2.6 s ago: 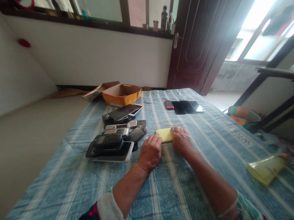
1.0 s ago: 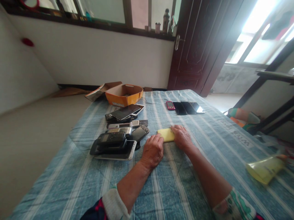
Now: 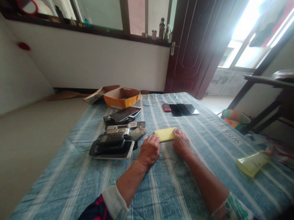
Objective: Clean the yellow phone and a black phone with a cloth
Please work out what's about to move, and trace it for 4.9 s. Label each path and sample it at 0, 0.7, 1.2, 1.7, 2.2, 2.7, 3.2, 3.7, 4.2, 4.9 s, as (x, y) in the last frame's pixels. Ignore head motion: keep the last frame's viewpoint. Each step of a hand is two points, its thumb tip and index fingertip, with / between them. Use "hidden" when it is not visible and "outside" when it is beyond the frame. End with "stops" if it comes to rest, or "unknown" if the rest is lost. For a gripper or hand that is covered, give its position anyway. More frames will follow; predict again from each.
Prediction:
crumpled grey-white cloth: (175, 130) (175, 132) (175, 136) (171, 137) (167, 138) (167, 137) (167, 138) (168, 140) (169, 142) (170, 142)
yellow spray bottle with orange top: (254, 164) (254, 164) (254, 164) (254, 164) (254, 164) (249, 158) (244, 159) (220, 153) (247, 151) (247, 153)
left hand: (159, 144)/(161, 139) (159, 145)/(161, 140) (158, 145)/(160, 139) (167, 137)/(169, 137) (172, 134)/(169, 134) (168, 134)/(164, 129) (167, 135)/(165, 129) (168, 137)/(166, 132) (168, 138)/(168, 133) (170, 139)/(169, 134)
right hand: (176, 137)/(173, 132) (176, 138)/(172, 133) (178, 139)/(171, 136) (172, 135)/(170, 129) (173, 138)/(166, 135) (257, 148)/(267, 149) (235, 137)/(240, 135) (214, 133)/(219, 128) (238, 134)/(256, 131) (260, 134)/(252, 134)

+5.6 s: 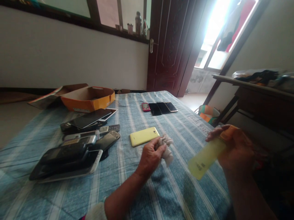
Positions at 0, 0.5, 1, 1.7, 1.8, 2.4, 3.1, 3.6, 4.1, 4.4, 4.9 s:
yellow spray bottle with orange top: (208, 156) (199, 156) (196, 152) (195, 155) (196, 155) (195, 158) (195, 159) (193, 159) (193, 158) (194, 156) (194, 156)
left hand: (167, 145)/(167, 139) (211, 175)/(203, 155) (204, 170)/(196, 152) (204, 171)/(197, 149) (205, 173)/(198, 150) (206, 175)/(201, 159) (206, 177)/(202, 162) (203, 173)/(200, 158) (204, 174)/(200, 157) (203, 172)/(198, 154) (203, 172)/(198, 154)
right hand: (232, 130)/(224, 132) (212, 127)/(206, 131) (210, 126)/(206, 128) (214, 129)/(206, 128) (214, 129)/(207, 127) (213, 129)/(208, 128) (213, 130)/(209, 130) (210, 129)/(205, 130) (211, 130)/(206, 129) stops

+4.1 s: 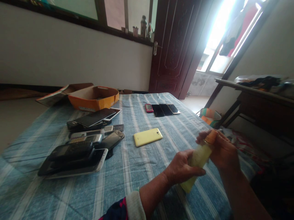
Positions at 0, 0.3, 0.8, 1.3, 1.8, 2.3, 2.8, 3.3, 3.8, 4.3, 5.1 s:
crumpled grey-white cloth: hidden hidden hidden hidden (176, 139) (159, 129) (161, 130) (157, 126) (156, 126) (159, 128) (169, 139)
yellow spray bottle with orange top: (198, 159) (199, 157) (199, 157) (197, 156) (204, 160) (197, 163) (195, 167) (195, 167) (196, 167) (215, 153) (222, 164)
left hand: (208, 176)/(203, 159) (207, 173)/(201, 155) (207, 174)/(202, 156) (207, 171)/(200, 155) (178, 139)/(178, 133) (160, 128)/(159, 125) (161, 128)/(162, 127) (156, 127)/(157, 123) (155, 126)/(156, 123) (157, 128)/(158, 126) (169, 137)/(169, 137)
right hand: (216, 133)/(210, 131) (216, 130)/(211, 132) (217, 131)/(210, 130) (207, 134)/(211, 123) (197, 134)/(203, 123) (186, 132)/(187, 123) (181, 133)/(180, 123) (181, 133)/(180, 124) (181, 134)/(179, 125) (214, 126)/(218, 121) (200, 141)/(199, 134)

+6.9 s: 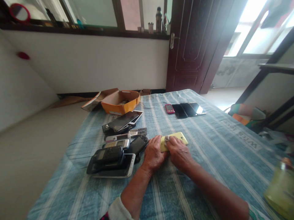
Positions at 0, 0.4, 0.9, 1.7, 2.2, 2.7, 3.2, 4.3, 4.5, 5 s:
yellow phone: (175, 137) (171, 142) (172, 141) (170, 142) (172, 141) (171, 142) (175, 139) (174, 139) (171, 141) (171, 141)
crumpled grey-white cloth: (167, 140) (180, 132) (181, 131) (175, 130) (181, 131) (180, 132) (160, 138) (164, 147) (179, 142) (176, 142)
left hand: (165, 150)/(163, 137) (165, 151)/(164, 138) (165, 151)/(162, 137) (164, 149)/(162, 137) (165, 150)/(163, 137) (165, 150)/(163, 137) (160, 149)/(161, 134) (159, 143)/(163, 137) (161, 146)/(163, 137) (162, 147)/(162, 138)
right hand: (168, 147)/(164, 145) (180, 137)/(176, 135) (181, 136)/(178, 133) (175, 137)/(173, 135) (182, 137)/(178, 133) (181, 138)/(178, 134) (159, 148)/(157, 147) (164, 156)/(160, 149) (179, 149)/(175, 143) (179, 150)/(174, 144)

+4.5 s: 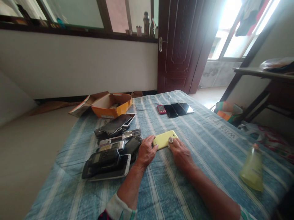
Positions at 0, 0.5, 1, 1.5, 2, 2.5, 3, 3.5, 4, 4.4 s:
yellow phone: (164, 139) (164, 139) (170, 136) (162, 141) (163, 140) (171, 136) (162, 141) (171, 136) (171, 137) (162, 143)
crumpled grey-white cloth: (171, 140) (169, 141) (156, 138) (167, 131) (172, 129) (155, 135) (168, 130) (153, 135) (153, 138) (165, 131)
right hand: (172, 146)/(168, 141) (172, 148)/(167, 142) (158, 143)/(155, 139) (167, 136)/(164, 134) (173, 133)/(170, 132) (156, 141)/(154, 140) (169, 134)/(166, 135) (153, 142)/(150, 141) (153, 143)/(152, 143) (167, 134)/(165, 135)

